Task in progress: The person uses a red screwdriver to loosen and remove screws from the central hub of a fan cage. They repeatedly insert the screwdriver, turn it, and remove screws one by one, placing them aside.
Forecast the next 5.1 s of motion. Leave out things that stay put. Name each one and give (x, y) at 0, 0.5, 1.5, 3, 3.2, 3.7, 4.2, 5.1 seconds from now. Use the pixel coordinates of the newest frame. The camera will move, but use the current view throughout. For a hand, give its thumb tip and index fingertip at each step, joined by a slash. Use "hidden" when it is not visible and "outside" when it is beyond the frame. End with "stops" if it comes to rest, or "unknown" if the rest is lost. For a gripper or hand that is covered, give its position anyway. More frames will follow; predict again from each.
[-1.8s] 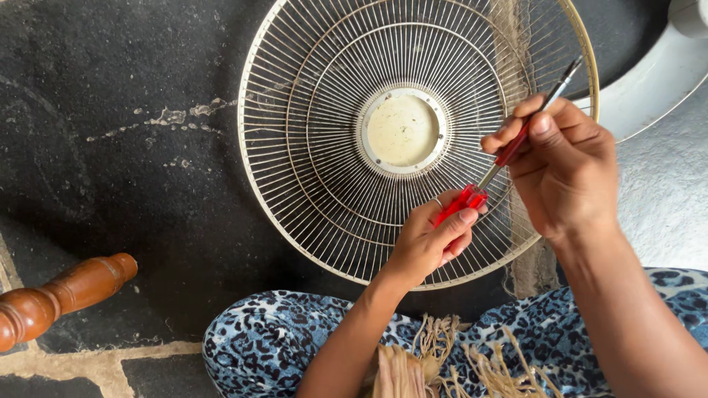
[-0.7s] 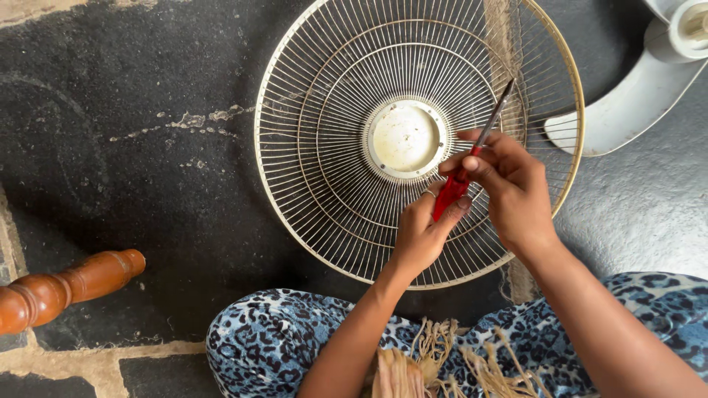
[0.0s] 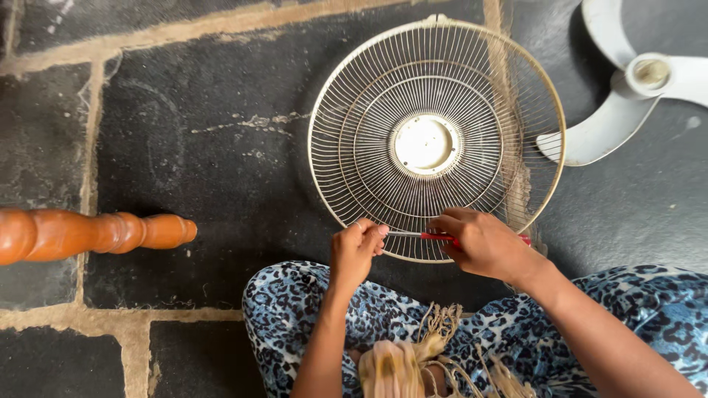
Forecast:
red-handled screwdriver: (451, 237) (478, 270) outside (524, 157) (526, 157) (545, 165) (527, 174) (520, 150)
left hand: (385, 225)/(383, 233) (386, 242)/(389, 258) (601, 380)/outside (461, 217)/(443, 174) (461, 214)/(444, 184) (454, 209)/(439, 187) (450, 204)/(438, 186) (444, 198)/(437, 181)
right hand: (442, 245)/(431, 227) (495, 283)/(491, 244) (539, 292)/(531, 279) (531, 173)/(538, 151) (537, 169)/(545, 149) (556, 181)/(564, 153) (533, 186)/(548, 161) (491, 155)/(505, 140)

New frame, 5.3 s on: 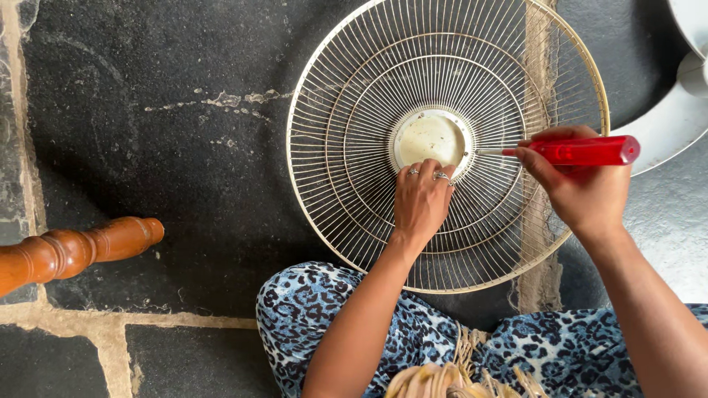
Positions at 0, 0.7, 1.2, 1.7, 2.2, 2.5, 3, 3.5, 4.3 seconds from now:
red-handled screwdriver: (553, 151) (533, 155) (527, 155) (518, 157) (512, 155) (499, 165) (458, 139) (505, 153) (511, 152)
left hand: (452, 187)/(449, 170) (447, 186)/(449, 171) (448, 185)/(447, 170) (449, 187)/(445, 170) (508, 184)/(505, 144) (524, 189)/(524, 153) (445, 150)/(470, 136) (427, 146)/(428, 122) (418, 150)/(413, 126)
right hand: (519, 155)/(538, 140) (504, 156)/(519, 139) (497, 159)/(514, 141) (484, 158)/(506, 146) (490, 150)/(505, 149) (482, 157)/(498, 159) (471, 179)/(474, 132) (487, 169)/(531, 138) (516, 138)/(528, 128)

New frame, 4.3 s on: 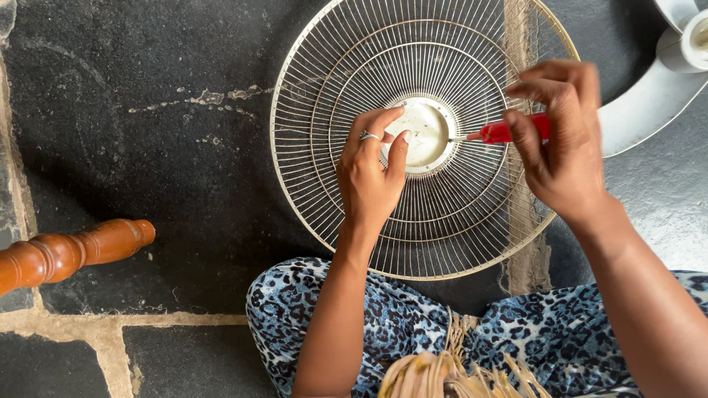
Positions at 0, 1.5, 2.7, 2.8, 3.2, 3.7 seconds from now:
red-handled screwdriver: (499, 133) (478, 153) (477, 158) (483, 156) (490, 154) (506, 149)
left hand: (405, 135)/(399, 111) (467, 157)/(462, 130) (470, 166)/(475, 144) (477, 173)/(470, 148) (442, 146)/(446, 132) (437, 155)/(434, 144)
right hand: (503, 118)/(516, 106) (470, 161)/(471, 130) (469, 180)/(464, 164) (466, 163)/(472, 146) (484, 174)/(487, 146) (476, 161)/(488, 147)

